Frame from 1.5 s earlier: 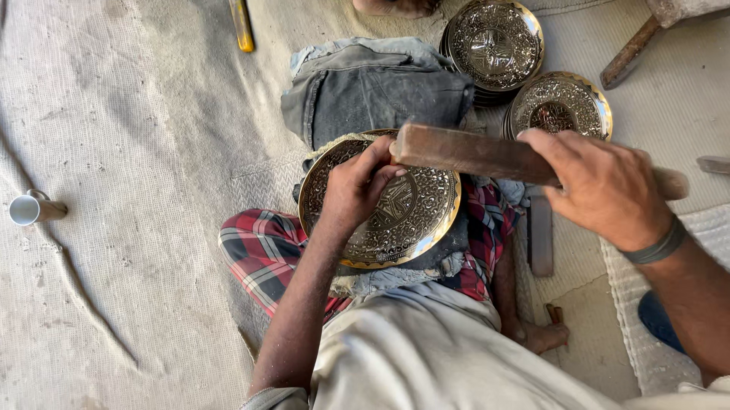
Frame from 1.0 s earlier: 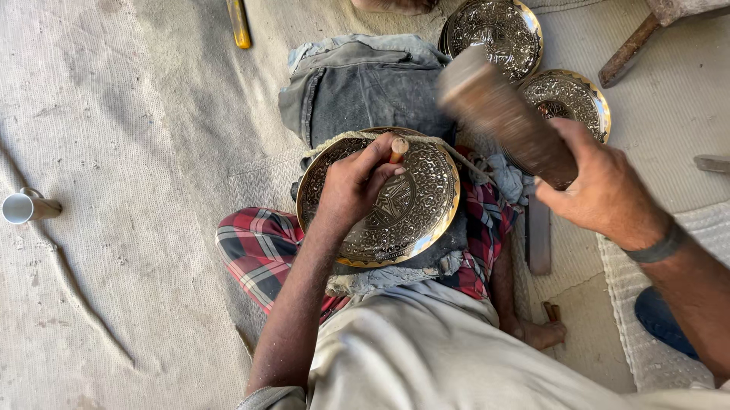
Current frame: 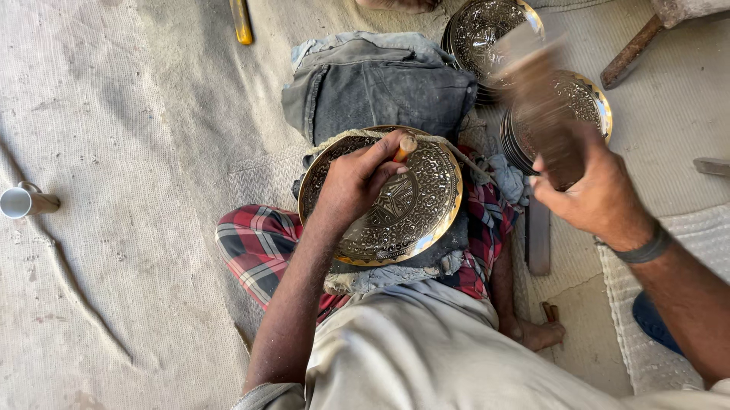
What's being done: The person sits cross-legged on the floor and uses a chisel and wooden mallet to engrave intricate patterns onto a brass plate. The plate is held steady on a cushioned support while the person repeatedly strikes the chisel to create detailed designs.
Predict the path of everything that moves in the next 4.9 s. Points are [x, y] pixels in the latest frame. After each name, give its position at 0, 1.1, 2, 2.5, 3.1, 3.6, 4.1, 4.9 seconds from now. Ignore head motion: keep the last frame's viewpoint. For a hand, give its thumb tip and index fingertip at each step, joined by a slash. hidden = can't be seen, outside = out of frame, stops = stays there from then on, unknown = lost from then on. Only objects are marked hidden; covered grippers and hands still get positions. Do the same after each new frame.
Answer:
long wooden mallet: [547, 120] [520, 153] [538, 138] [507, 159] [596, 117] [533, 125] [529, 129] [508, 174]
left hand: [404, 171]/[403, 133] [405, 173]/[407, 133] [405, 174]/[410, 136] [403, 174]/[410, 138] [399, 170]/[396, 130] [399, 169]/[397, 131] [398, 170]/[399, 132] [388, 169]/[400, 131]
right hand: [536, 180]/[554, 122] [531, 195]/[544, 143] [522, 189]/[540, 141] [520, 195]/[533, 145] [534, 180]/[561, 128] [526, 180]/[534, 127] [529, 180]/[542, 125] [520, 204]/[522, 152]

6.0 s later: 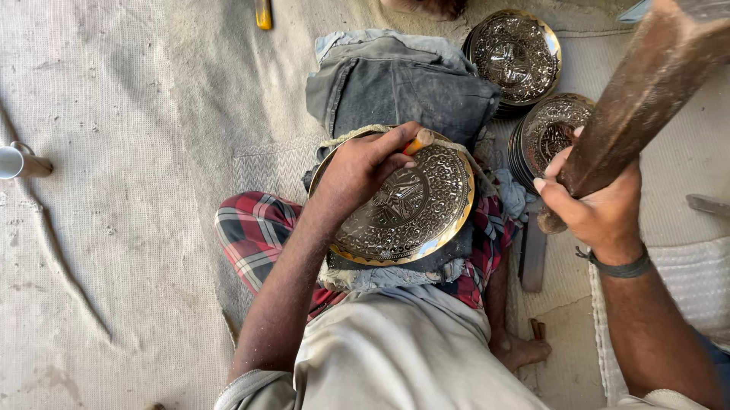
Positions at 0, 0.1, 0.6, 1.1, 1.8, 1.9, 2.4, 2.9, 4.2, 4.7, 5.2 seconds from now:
long wooden mallet: [619, 120] [530, 169] [525, 151] [527, 174] [508, 175] [506, 171] [566, 166] [568, 179] [556, 189] [548, 194] [516, 205]
orange-handled chisel: [412, 147] [410, 151] [414, 148] [412, 149] [386, 155] [388, 153] [381, 164] [389, 154] [432, 158] stops
left hand: [414, 166]/[418, 128] [412, 166]/[417, 128] [413, 166]/[420, 128] [410, 167]/[419, 129] [405, 168]/[390, 137] [403, 168]/[393, 137] [403, 167]/[389, 136] [406, 170]/[396, 140] [430, 175]/[447, 140] stops
right hand: [543, 174]/[577, 131] [542, 193]/[545, 147] [539, 192]/[553, 144] [540, 211]/[554, 155] [508, 212]/[544, 159] [529, 204]/[535, 157] [572, 184]/[538, 140] [580, 180]/[533, 133] [512, 219]/[547, 184] [517, 220]/[547, 187] [516, 226]/[545, 189]

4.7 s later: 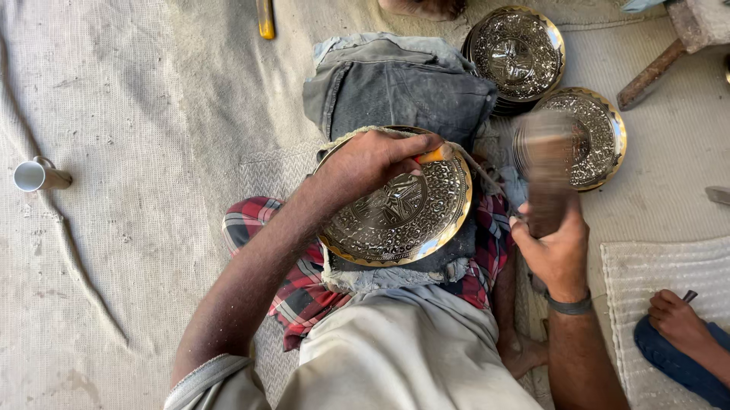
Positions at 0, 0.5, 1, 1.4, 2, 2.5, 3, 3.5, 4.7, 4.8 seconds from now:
long wooden mallet: [547, 189] [516, 201] [600, 190] [520, 181] [554, 168] [521, 183] [528, 188] [530, 210] [526, 185] [561, 167]
orange-handled chisel: [425, 157] [428, 158] [426, 154] [422, 152] [418, 154] [419, 154] [410, 144] [435, 158] stops
left hand: [423, 172]/[441, 138] [422, 175]/[441, 141] [420, 172]/[437, 140] [421, 172]/[428, 133] [419, 172]/[429, 134] [418, 173]/[430, 137] [418, 161]/[418, 122] [437, 178]/[449, 140] [433, 177]/[441, 142] [432, 180]/[442, 143]
right hand: [517, 216]/[546, 182] [516, 223]/[544, 184] [530, 212]/[561, 189] [514, 213]/[541, 166] [527, 203]/[549, 160] [523, 212]/[546, 164] [511, 220]/[537, 177] [505, 240]/[529, 210] [532, 205]/[554, 162] [529, 206]/[549, 163]

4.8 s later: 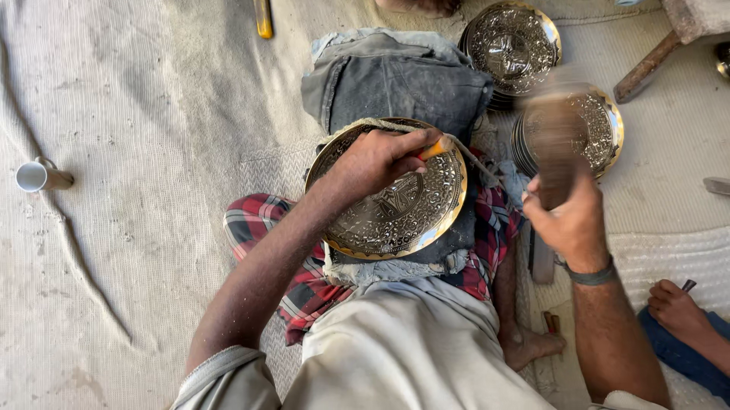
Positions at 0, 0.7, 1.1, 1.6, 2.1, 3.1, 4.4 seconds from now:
long wooden mallet: [555, 159] [582, 154] [549, 173] [561, 171] [554, 167] [514, 195] [552, 171]
orange-handled chisel: [428, 151] [427, 151] [424, 154] [424, 153] [422, 153] [437, 153] [409, 156]
left hand: [426, 174]/[436, 137] [425, 174]/[435, 137] [426, 174]/[437, 138] [424, 173]/[431, 137] [419, 174]/[428, 140] [435, 171]/[449, 137] [415, 173]/[412, 140]
right hand: [524, 199]/[544, 155] [520, 196]/[543, 170] [517, 206]/[537, 169] [515, 209]/[531, 177] [515, 209]/[533, 184] [496, 228]/[518, 198] [539, 185]/[551, 129]

